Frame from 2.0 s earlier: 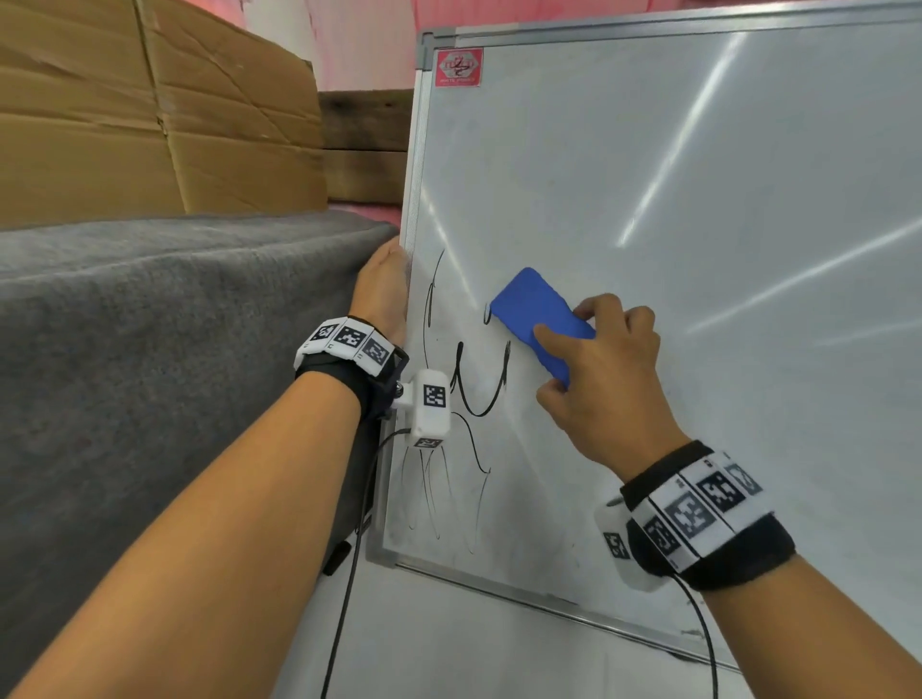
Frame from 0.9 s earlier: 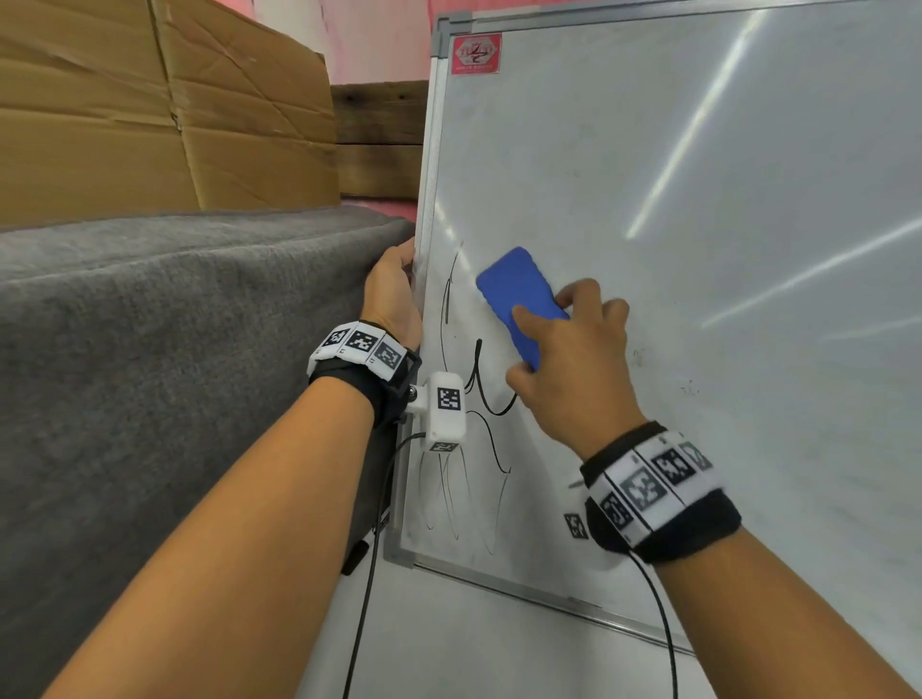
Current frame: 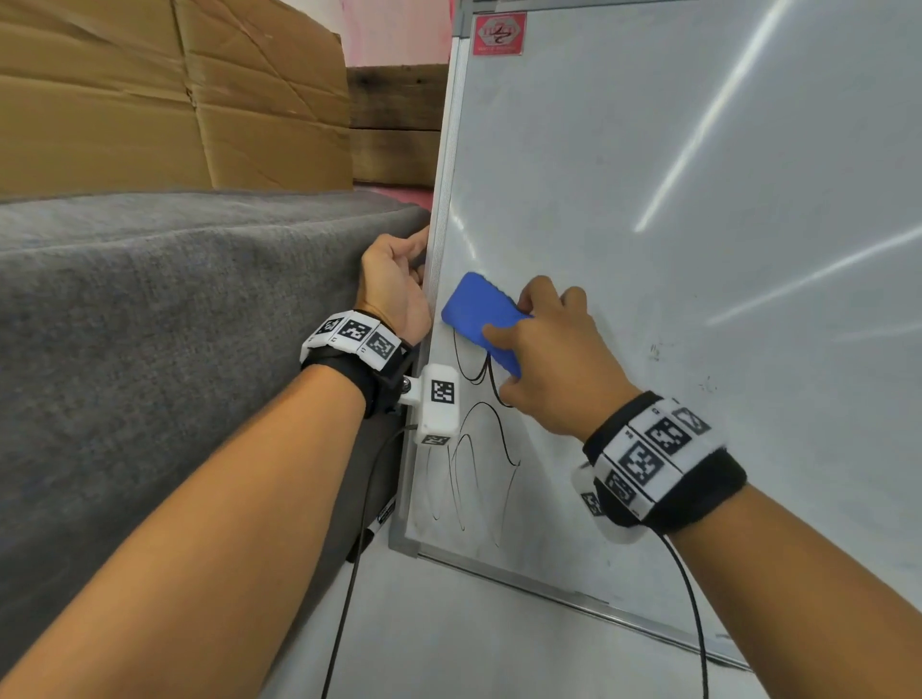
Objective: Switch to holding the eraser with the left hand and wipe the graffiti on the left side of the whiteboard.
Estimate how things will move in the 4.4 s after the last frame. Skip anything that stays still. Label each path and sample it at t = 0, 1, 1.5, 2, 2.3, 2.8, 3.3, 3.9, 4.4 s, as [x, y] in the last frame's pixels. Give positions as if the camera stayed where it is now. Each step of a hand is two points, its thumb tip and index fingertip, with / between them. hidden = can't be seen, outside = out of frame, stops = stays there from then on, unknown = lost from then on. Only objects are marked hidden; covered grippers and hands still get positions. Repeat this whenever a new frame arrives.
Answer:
blue whiteboard eraser: [491, 323] [535, 381] [559, 427] [529, 463] [491, 384] [479, 382] [478, 379] [493, 437] [538, 449]
left hand: [411, 250]/[447, 229] [425, 301]/[466, 300] [425, 301]/[464, 309] [413, 303]/[446, 308] [415, 305]/[451, 305] [414, 308]/[449, 306] [406, 326]/[438, 321] [411, 384]/[436, 375] [409, 387]/[435, 388]
right hand: [511, 375]/[500, 350] [555, 443]/[538, 399] [569, 493]/[556, 440] [543, 530]/[525, 478] [504, 444]/[498, 411] [502, 437]/[488, 406] [501, 436]/[489, 408] [518, 502]/[504, 467] [542, 516]/[533, 465]

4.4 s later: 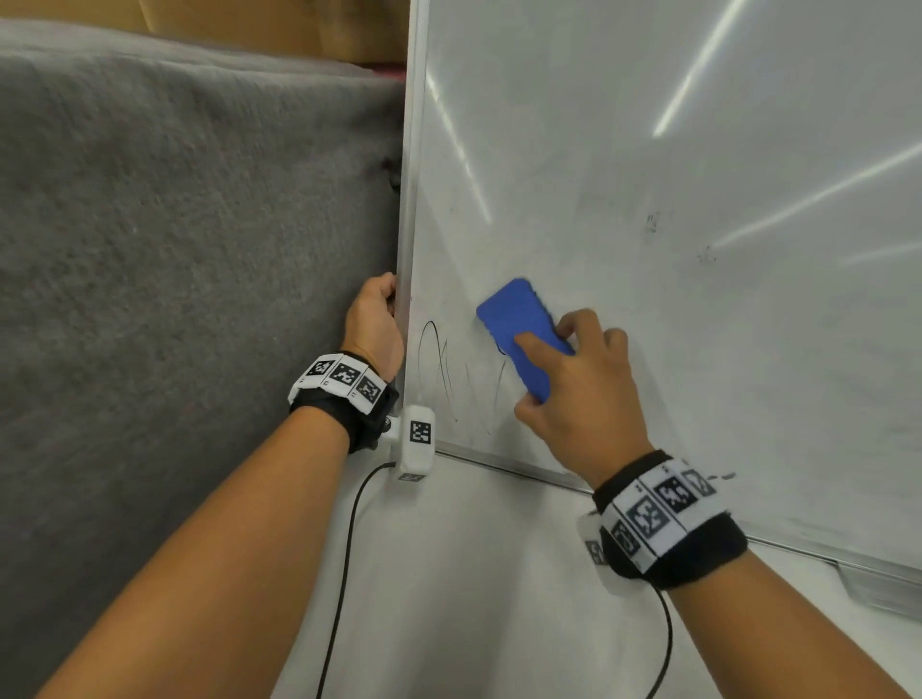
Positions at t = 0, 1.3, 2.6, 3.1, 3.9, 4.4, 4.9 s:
blue whiteboard eraser: [527, 336] [498, 410] [449, 392] [455, 349] [467, 349] [533, 360] [583, 397]
right hand: [531, 399]/[522, 351] [527, 443]/[488, 409] [479, 433]/[445, 392] [481, 403]/[453, 345] [501, 385]/[460, 344] [562, 407]/[525, 354] [618, 435]/[574, 389]

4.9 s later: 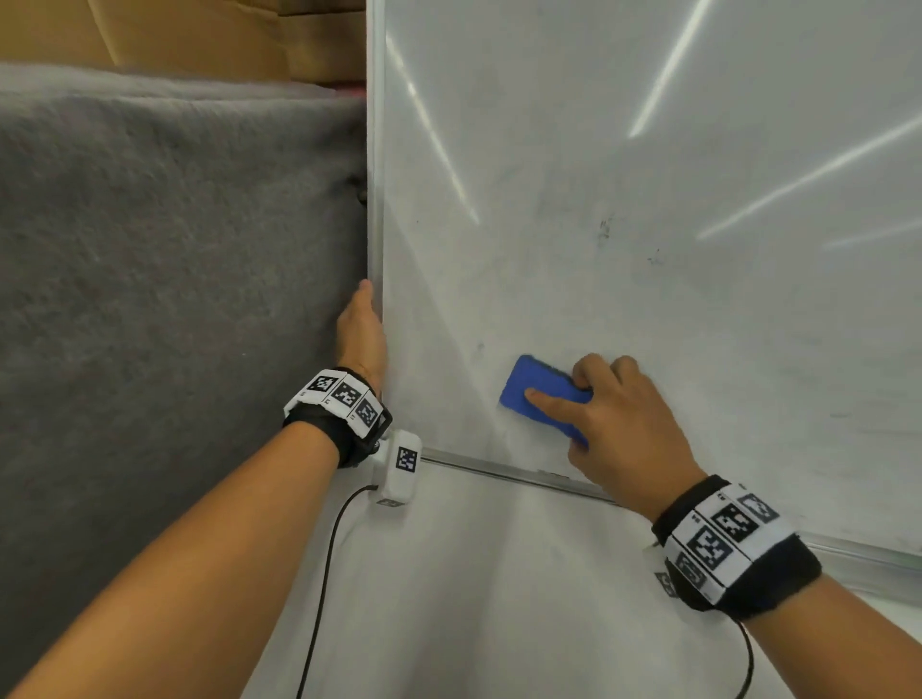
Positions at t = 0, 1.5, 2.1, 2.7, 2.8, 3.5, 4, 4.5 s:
blue whiteboard eraser: [550, 398] [703, 189] [744, 287] outside outside outside outside outside
left hand: [367, 280]/[384, 287] [651, 251]/[675, 188] [700, 319]/[711, 288] outside outside outside/[920, 568] outside outside/[914, 577]
right hand: [585, 433]/[540, 390] [702, 249]/[683, 196] [762, 335]/[732, 300] outside outside outside outside outside

